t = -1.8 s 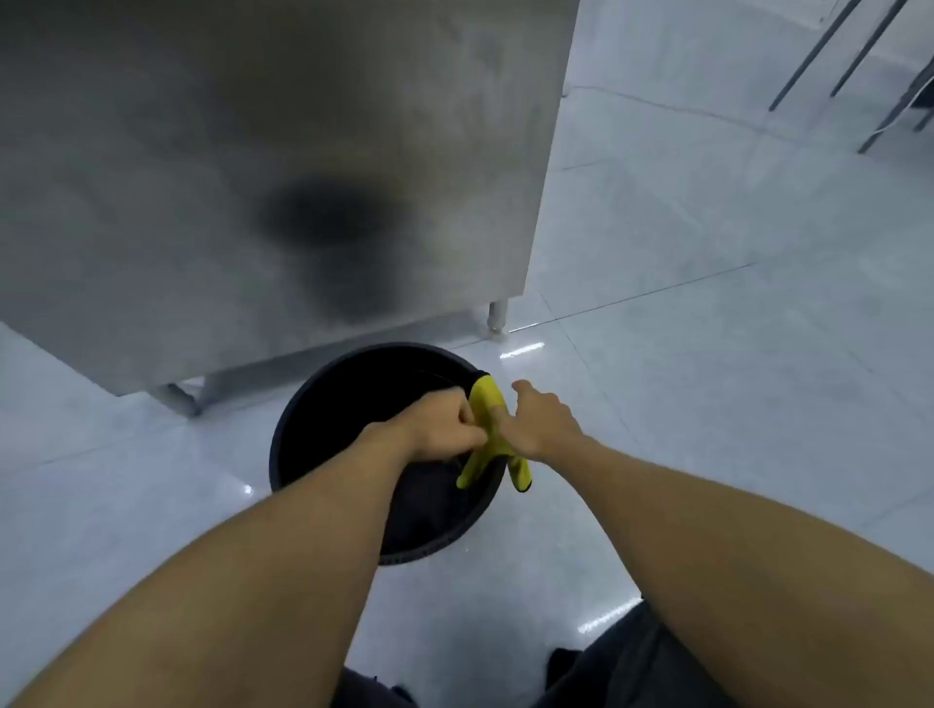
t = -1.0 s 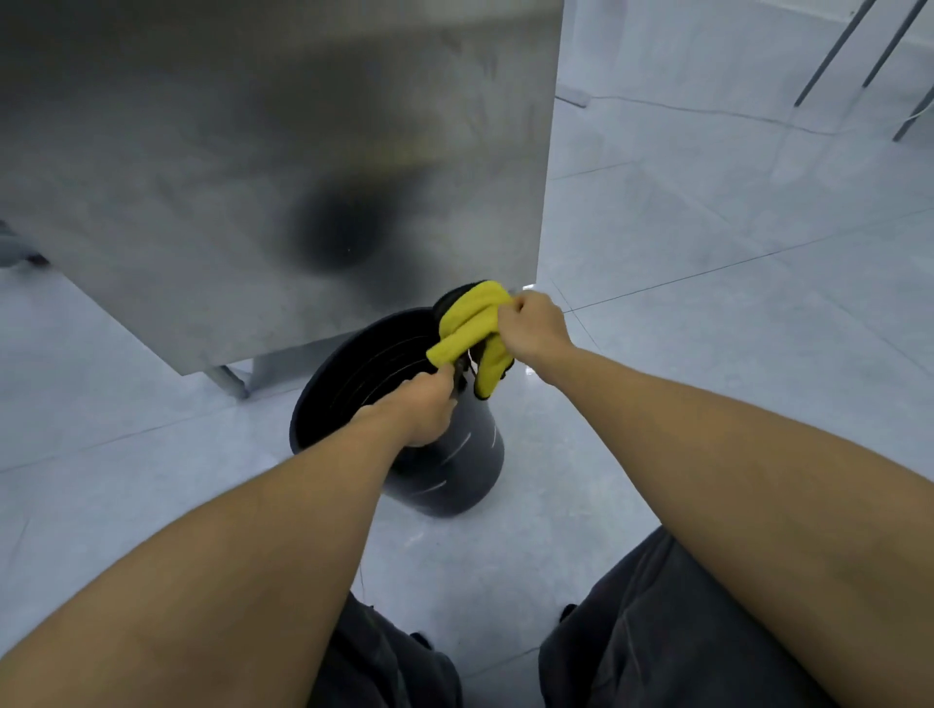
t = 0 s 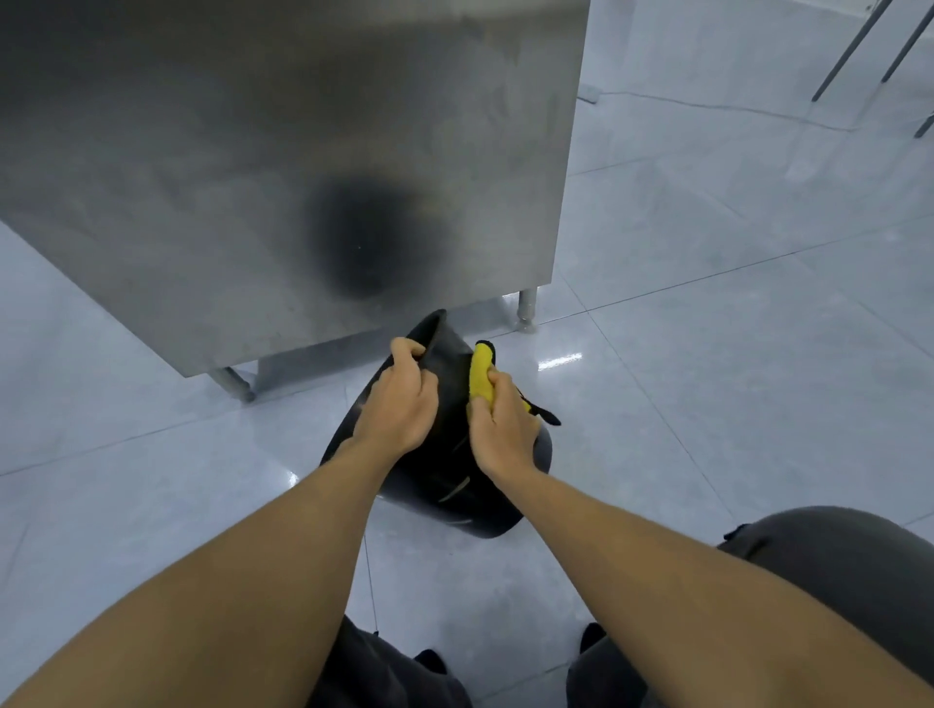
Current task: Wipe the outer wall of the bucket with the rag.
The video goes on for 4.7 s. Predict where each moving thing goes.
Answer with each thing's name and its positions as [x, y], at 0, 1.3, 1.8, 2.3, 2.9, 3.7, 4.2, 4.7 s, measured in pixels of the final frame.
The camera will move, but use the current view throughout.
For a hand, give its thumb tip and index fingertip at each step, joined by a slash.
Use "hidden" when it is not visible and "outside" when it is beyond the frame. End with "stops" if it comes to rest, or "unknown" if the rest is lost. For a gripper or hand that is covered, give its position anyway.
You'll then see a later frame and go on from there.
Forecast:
yellow rag with black trim: [487, 380] [490, 386] [443, 360] [458, 392] [493, 414] [520, 438] [430, 374] [458, 366]
left hand: [422, 370]/[422, 359] [425, 370]/[420, 351] [412, 363]/[412, 330] [406, 364]/[402, 339] [409, 369]/[403, 335] [404, 399]/[394, 332] [411, 392]/[395, 353] [412, 381]/[399, 325]
right hand: [480, 388]/[481, 377] [486, 398]/[492, 371] [427, 387]/[428, 347] [445, 421]/[449, 382] [501, 381]/[495, 380] [529, 400]/[522, 411] [425, 398]/[414, 354] [451, 369]/[451, 342]

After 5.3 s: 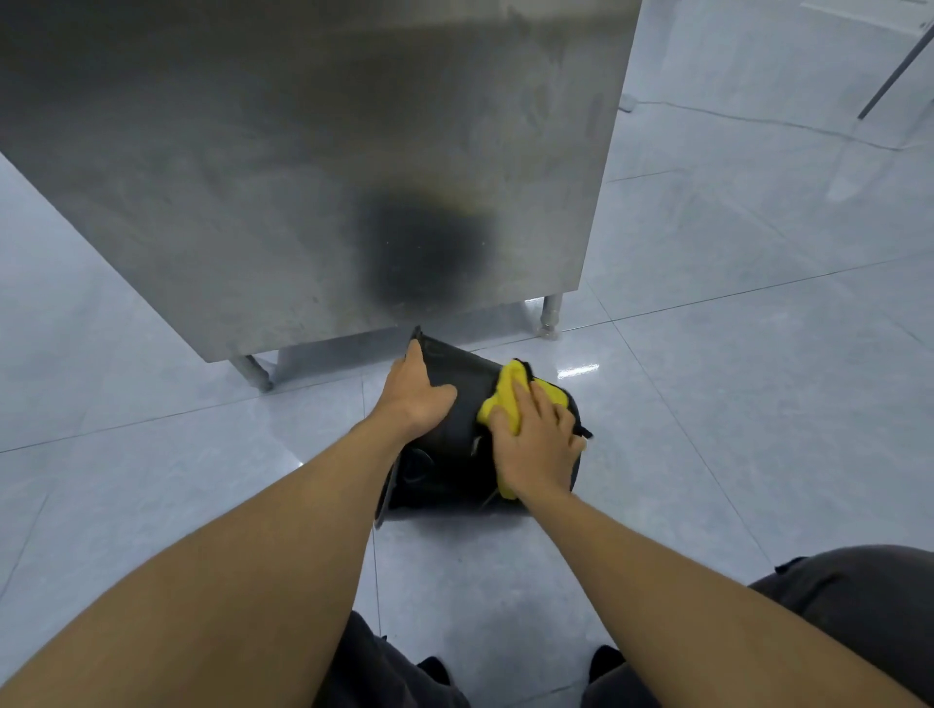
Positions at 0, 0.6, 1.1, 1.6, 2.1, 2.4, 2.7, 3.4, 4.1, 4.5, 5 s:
black plastic bucket: [470, 431] [477, 421] [473, 425] [473, 422] [466, 425] [470, 431] [467, 426] [475, 424] [471, 414] [467, 426] [463, 449]
yellow rag with black trim: [517, 409] [475, 378] [492, 400] [488, 410] [522, 415] [473, 403] [531, 417] [549, 428] [470, 431] [505, 406] [467, 391]
left hand: [449, 390]/[430, 349] [450, 380]/[433, 329] [429, 374]/[419, 331] [430, 375]/[420, 347] [426, 409]/[403, 332] [443, 391]/[412, 350] [443, 374]/[410, 335] [445, 368]/[420, 318] [432, 375]/[413, 315] [437, 374]/[420, 321] [435, 374]/[418, 323]
right hand: [503, 408]/[519, 375] [456, 401]/[467, 360] [486, 394]/[488, 367] [472, 437]/[481, 416] [506, 403]/[522, 383] [455, 422]/[463, 394] [528, 400]/[538, 383] [538, 423]/[551, 407] [460, 477]/[463, 434] [508, 387]/[514, 372] [470, 412]/[465, 371]

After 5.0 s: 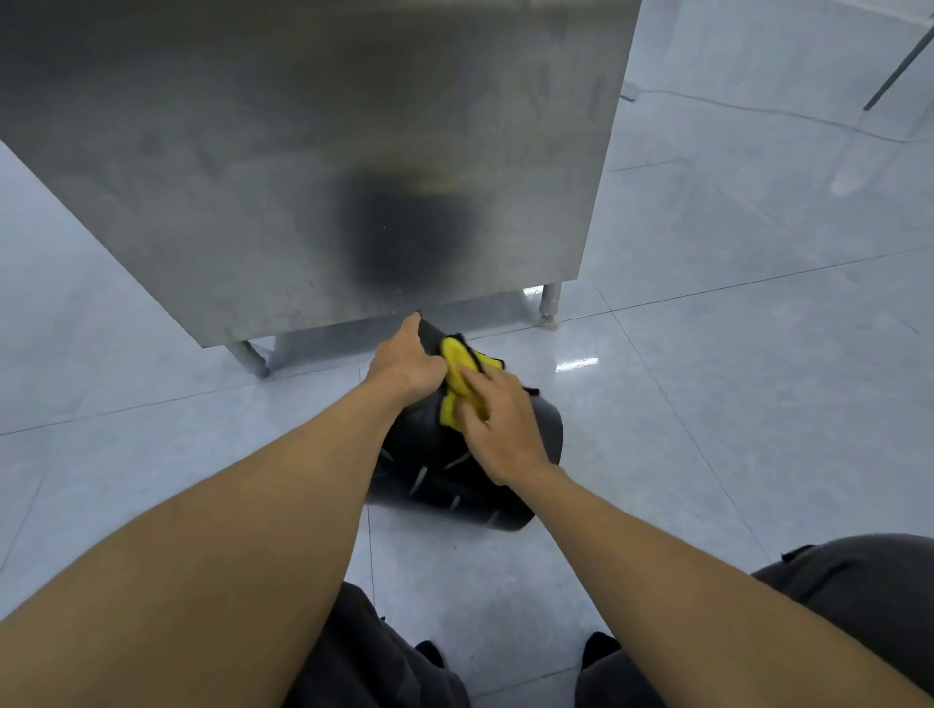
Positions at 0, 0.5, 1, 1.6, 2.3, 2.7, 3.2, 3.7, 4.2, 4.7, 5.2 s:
black plastic bucket: [458, 435] [454, 436] [456, 428] [464, 419] [472, 409] [468, 422] [467, 428] [470, 426] [470, 426] [469, 414] [476, 413]
yellow rag with black trim: [463, 377] [507, 413] [519, 406] [513, 404] [520, 399] [481, 384] [539, 410] [537, 409] [521, 444] [461, 396] [457, 424]
left hand: [431, 358]/[415, 307] [423, 368]/[409, 336] [440, 381]/[414, 324] [435, 385]/[418, 324] [443, 386]/[424, 338] [432, 389]/[421, 324] [434, 394]/[419, 340] [440, 396]/[412, 353] [434, 382]/[403, 353] [424, 376]/[424, 350] [431, 365]/[437, 341]
right hand: [466, 397]/[462, 356] [506, 403]/[501, 410] [516, 390]/[523, 375] [508, 396]/[519, 376] [513, 388]/[534, 360] [472, 406]/[467, 369] [533, 392]/[542, 372] [532, 394]/[553, 368] [529, 417]/[545, 427] [441, 432]/[440, 385] [434, 425]/[445, 400]

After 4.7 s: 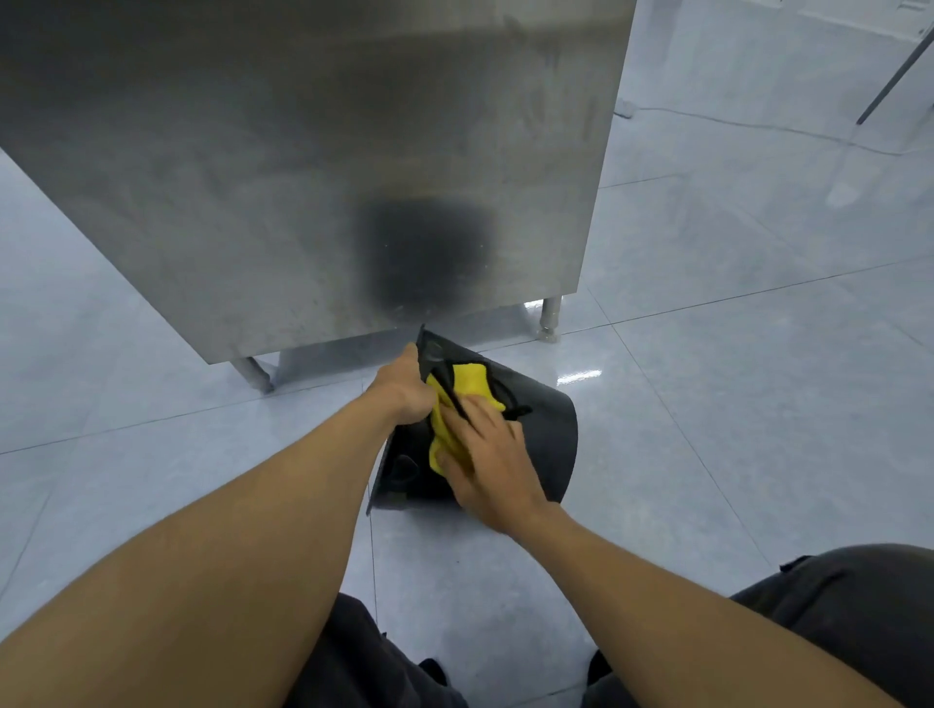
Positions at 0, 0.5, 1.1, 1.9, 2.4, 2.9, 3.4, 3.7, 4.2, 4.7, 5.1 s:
black plastic bucket: [470, 428] [477, 426] [493, 448] [479, 428] [455, 439] [465, 434] [460, 440] [466, 434] [456, 456] [453, 461] [450, 445]
yellow rag with black trim: [461, 410] [458, 438] [516, 401] [545, 422] [509, 415] [450, 391] [501, 415] [497, 399] [509, 430] [539, 447] [498, 428]
left hand: [425, 391]/[425, 365] [432, 380]/[438, 355] [440, 422]/[411, 366] [449, 392]/[423, 338] [414, 391]/[379, 354] [430, 371]/[396, 341] [415, 379]/[376, 336] [440, 390]/[419, 350] [419, 387]/[384, 356] [409, 389]/[404, 381] [417, 373]/[407, 365]
right hand: [442, 446]/[441, 400] [435, 440]/[446, 414] [503, 387]/[517, 370] [549, 402]/[575, 395] [502, 407]/[522, 375] [437, 410]/[448, 363] [481, 434]/[495, 389] [486, 381]/[500, 361] [497, 417]/[512, 399] [533, 432]/[548, 420] [478, 426]/[504, 389]

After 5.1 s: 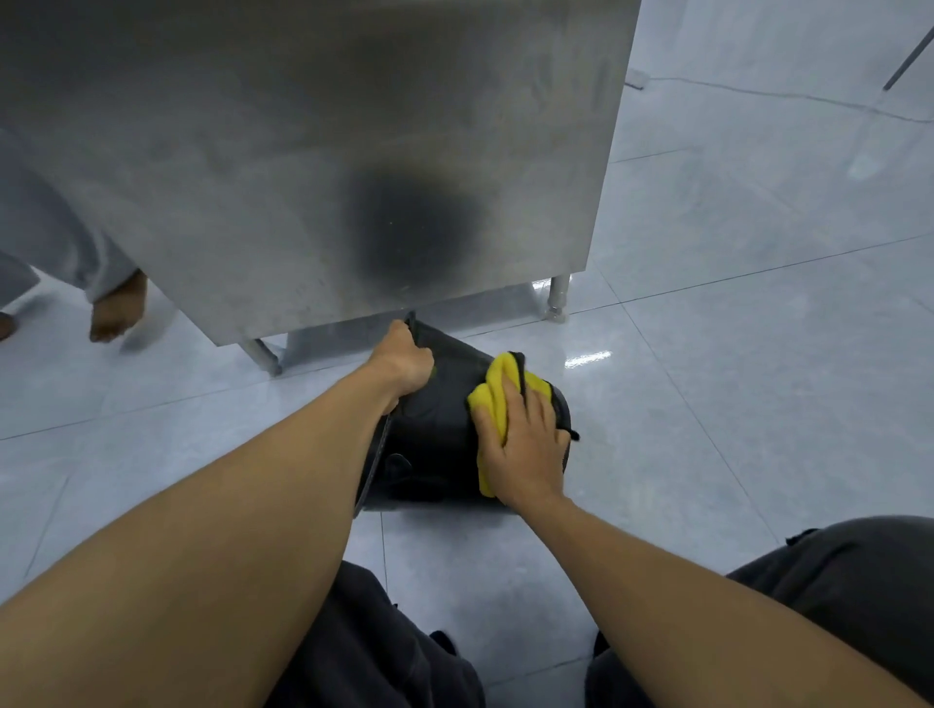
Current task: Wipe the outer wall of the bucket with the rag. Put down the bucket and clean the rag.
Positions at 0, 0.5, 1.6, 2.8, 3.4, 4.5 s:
black plastic bucket: [457, 423] [466, 426] [472, 419] [469, 417] [418, 371] [441, 400]
yellow rag with black trim: [505, 406] [455, 368] [507, 376] [549, 413] [547, 399] [525, 358]
left hand: [423, 352]/[413, 344] [431, 311]/[423, 333] [450, 358]/[432, 343] [453, 377]/[424, 352] [454, 386]/[458, 360] [502, 319]/[506, 336]
right hand: [485, 404]/[511, 367] [428, 381]/[432, 343] [492, 385]/[502, 350] [532, 401]/[554, 381] [576, 375]/[570, 355] [558, 294]/[545, 279]

